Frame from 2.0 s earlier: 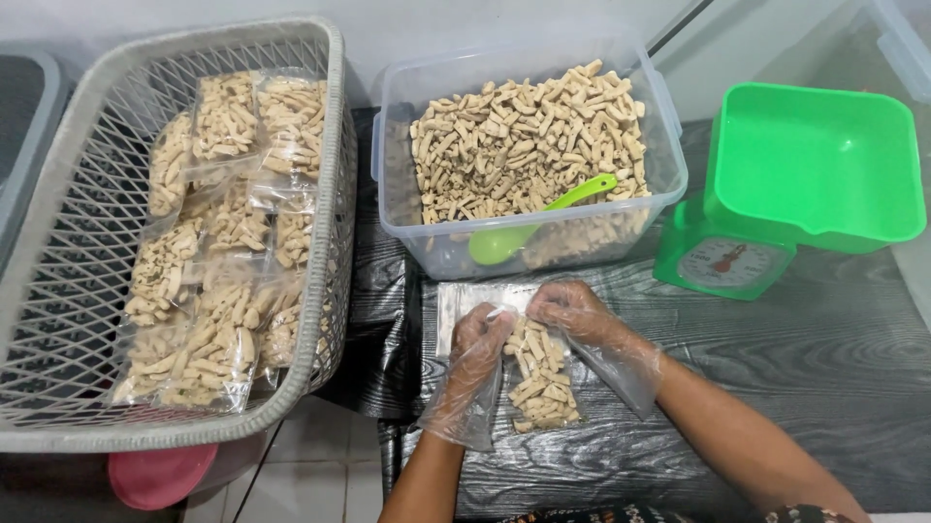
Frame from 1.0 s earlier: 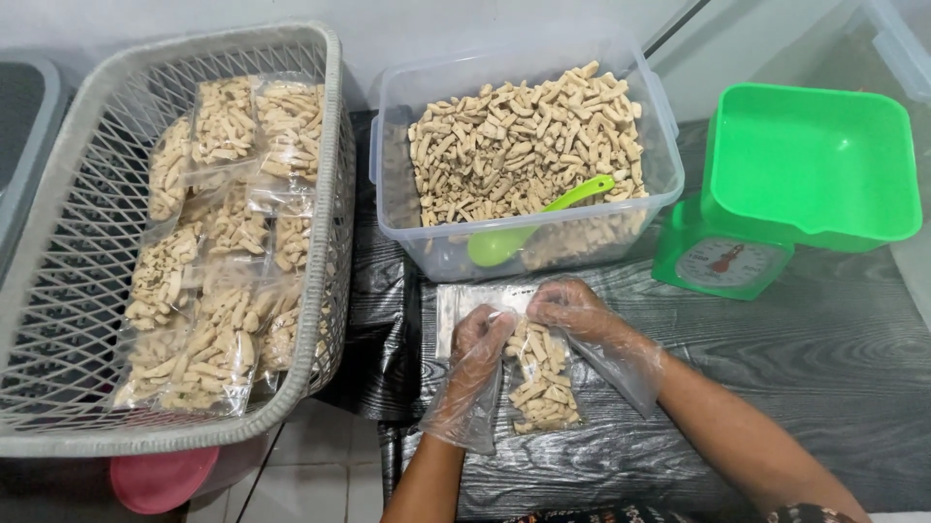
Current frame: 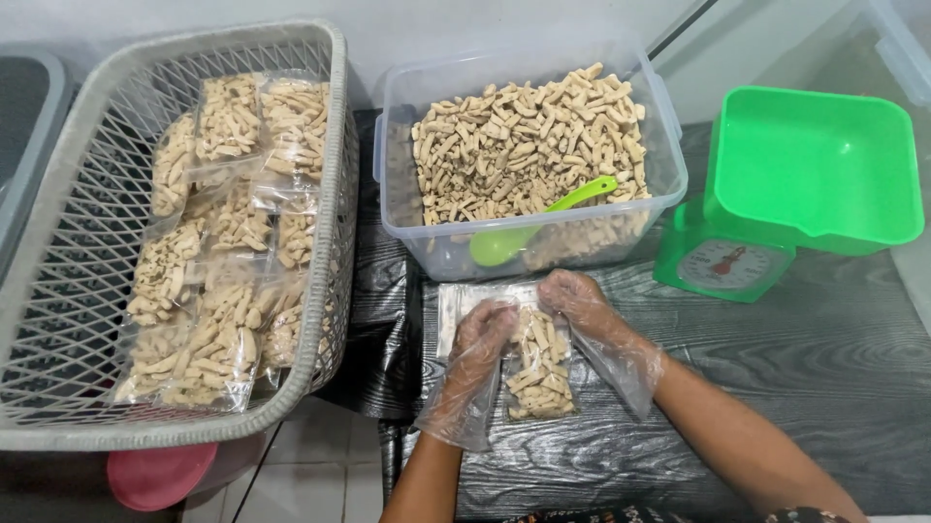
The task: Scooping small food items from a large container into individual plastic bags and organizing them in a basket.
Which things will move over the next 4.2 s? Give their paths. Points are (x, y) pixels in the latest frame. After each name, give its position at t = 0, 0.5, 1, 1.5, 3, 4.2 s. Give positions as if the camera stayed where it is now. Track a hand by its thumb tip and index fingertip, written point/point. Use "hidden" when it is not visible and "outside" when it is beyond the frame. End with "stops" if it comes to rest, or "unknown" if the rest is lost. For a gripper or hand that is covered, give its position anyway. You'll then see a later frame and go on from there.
clear plastic bag of snack sticks: (538, 359) (545, 353) (544, 349) (548, 350) (532, 337) (496, 326)
left hand: (521, 315)/(521, 313) (524, 358)/(514, 296) (521, 327)/(519, 320) (537, 333)/(525, 347) (500, 309)/(495, 291) (473, 347)/(379, 264)
right hand: (537, 287)/(545, 302) (547, 273)/(555, 295) (550, 270)/(557, 289) (551, 270)/(556, 287) (539, 291)/(546, 297) (547, 277)/(552, 269)

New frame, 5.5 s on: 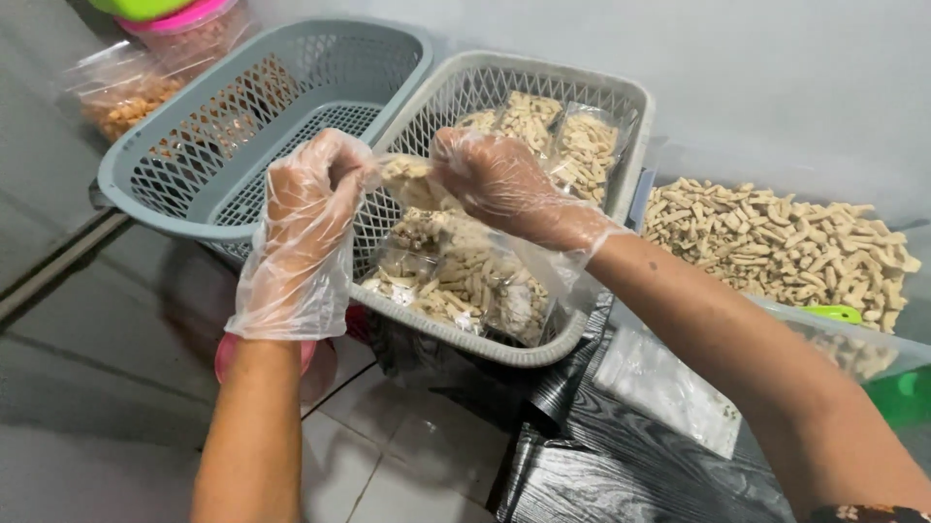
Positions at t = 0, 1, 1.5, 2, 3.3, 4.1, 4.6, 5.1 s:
clear plastic bag of snack sticks: (407, 180) (420, 230) (420, 240) hidden (404, 253) stops
clear plastic bag: hidden hidden hidden hidden (703, 385) (720, 375) (734, 389) (769, 379)
left hand: (376, 168)/(375, 170) (459, 256)/(396, 202) (431, 268)/(385, 215) (533, 218)/(507, 148) (708, 395)/(689, 324) (684, 370)/(681, 342) (785, 432)/(752, 290) (820, 425)/(800, 326)
right hand: (442, 176)/(448, 173) (440, 229)/(449, 222) (463, 246)/(477, 238) (674, 328)/(624, 306) (727, 400)/(728, 400) (781, 373)/(767, 369) (721, 389)/(713, 396) (791, 411)/(786, 411)

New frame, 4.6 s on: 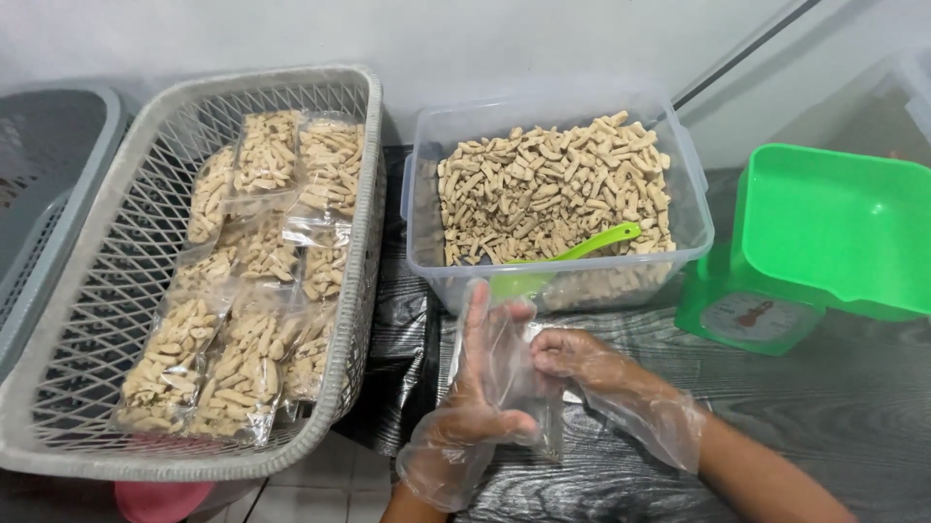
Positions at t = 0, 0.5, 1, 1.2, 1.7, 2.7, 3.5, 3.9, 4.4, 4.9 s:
clear plastic bag: (521, 370) (518, 369) (465, 186) (490, 186) (477, 190) (479, 197) (485, 199) (486, 197) (465, 196) (458, 190)
lime green plastic spoon: (553, 264) (553, 264) (553, 264) (535, 269) (550, 259) (575, 241) (556, 134) (496, 160) (524, 150) hidden
left hand: (534, 426)/(480, 280) (556, 409)/(535, 299) (522, 189)/(429, 116) (518, 194)/(475, 129) (514, 208)/(460, 135) (522, 213)/(478, 140) (512, 222)/(468, 145) (516, 209)/(472, 145) (505, 208)/(439, 137) (506, 199)/(431, 130)
right hand: (531, 358)/(533, 364) (546, 391)/(547, 390) (564, 162)/(561, 144) (556, 239)/(550, 222) (517, 231)/(516, 214) (613, 243)/(601, 222) (611, 123)/(630, 114) (546, 132)/(582, 159) (576, 132)/(585, 147) (471, 223)/(470, 227)

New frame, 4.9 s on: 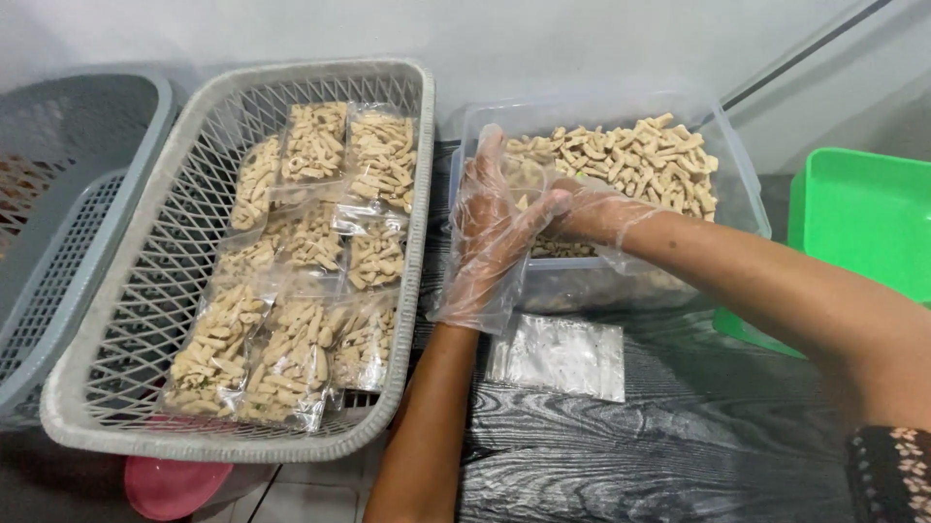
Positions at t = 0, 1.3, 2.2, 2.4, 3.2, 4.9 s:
lime green plastic spoon: hidden (642, 230) (553, 142) (580, 131) (561, 247) (558, 138)
left hand: (577, 193)/(499, 123) (582, 202)/(520, 131) (584, 212)/(509, 133) (572, 194)/(511, 131) (583, 202)/(512, 130) (587, 206)/(526, 129)
right hand: (526, 219)/(520, 223) (674, 227)/(685, 209) (620, 153)/(617, 189) (598, 103)/(649, 150) (563, 223)/(564, 232) (686, 132)/(619, 131)

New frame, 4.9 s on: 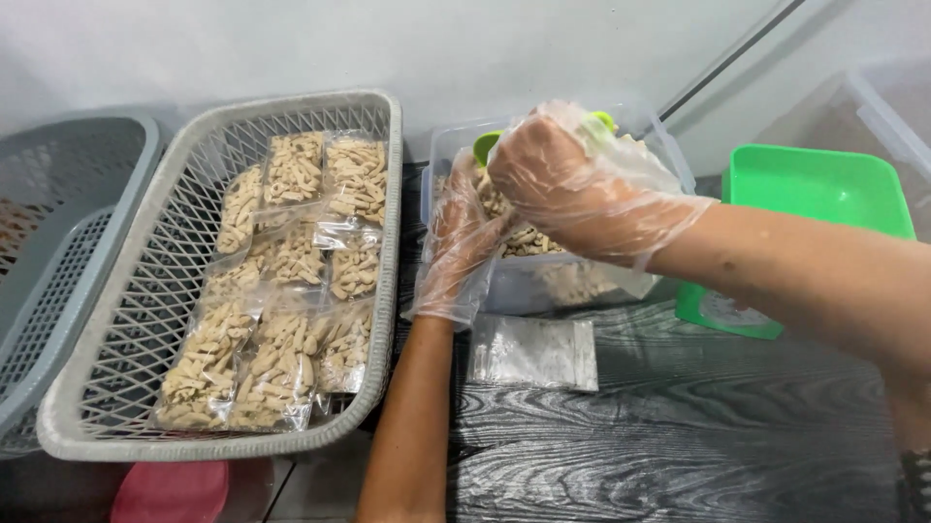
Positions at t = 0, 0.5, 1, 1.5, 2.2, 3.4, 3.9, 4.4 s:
clear plastic bag: (492, 198) (487, 190) (492, 189) (502, 184) (516, 189) (504, 189) (476, 192) (474, 190)
lime green plastic spoon: (498, 145) (561, 198) (546, 277) stops
left hand: (535, 206)/(480, 144) (533, 200)/(460, 141) (538, 209)/(471, 141) (552, 224)/(458, 124) (548, 231)/(525, 170) (550, 217)/(482, 136) (510, 191)/(435, 134) (507, 184)/(437, 129)
right hand: (611, 136)/(556, 140) (615, 207)/(619, 187) (510, 171)/(516, 155) (525, 141)/(530, 153) (533, 156)/(545, 153) (520, 161)/(522, 157) (520, 137)/(518, 128) (580, 265)/(570, 249)

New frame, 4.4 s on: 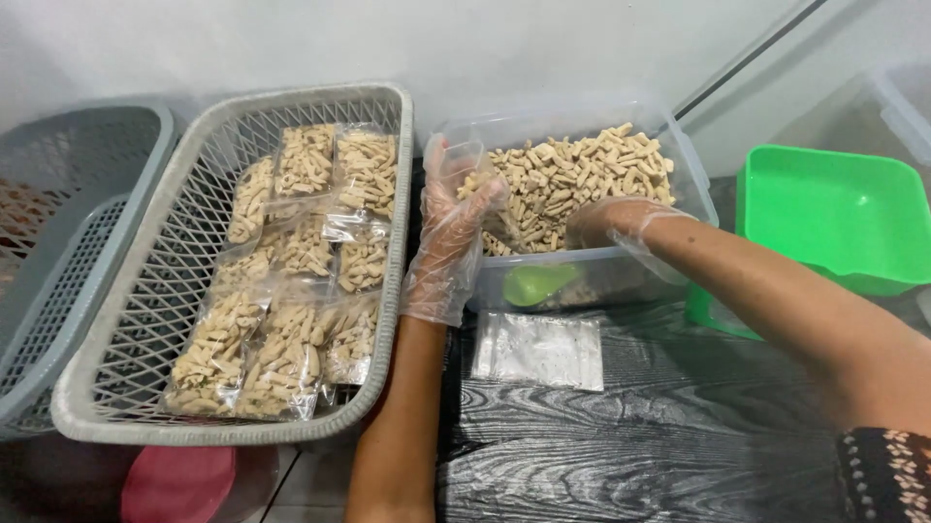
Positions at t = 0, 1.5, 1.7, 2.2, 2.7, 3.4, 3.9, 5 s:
clear plastic bag: (480, 189) (489, 191) (500, 194) (503, 194) (502, 198) (492, 195) (526, 176) (603, 230)
lime green plastic spoon: (553, 276) (581, 266) (589, 259) (600, 161) (529, 149) (555, 276) (578, 282) (578, 282)
left hand: (513, 183)/(445, 127) (528, 201)/(458, 136) (539, 217)/(481, 147) (534, 214)/(475, 147) (532, 215)/(477, 141) (530, 186)/(455, 132) (562, 182)/(489, 112) (637, 228)/(616, 148)
right hand: (586, 266)/(576, 249) (616, 248)/(609, 231) (630, 248)/(627, 225) (664, 149)/(660, 148) (608, 137)/(621, 159) (566, 248)/(571, 228) (536, 200)/(517, 148) (628, 190)/(607, 188)

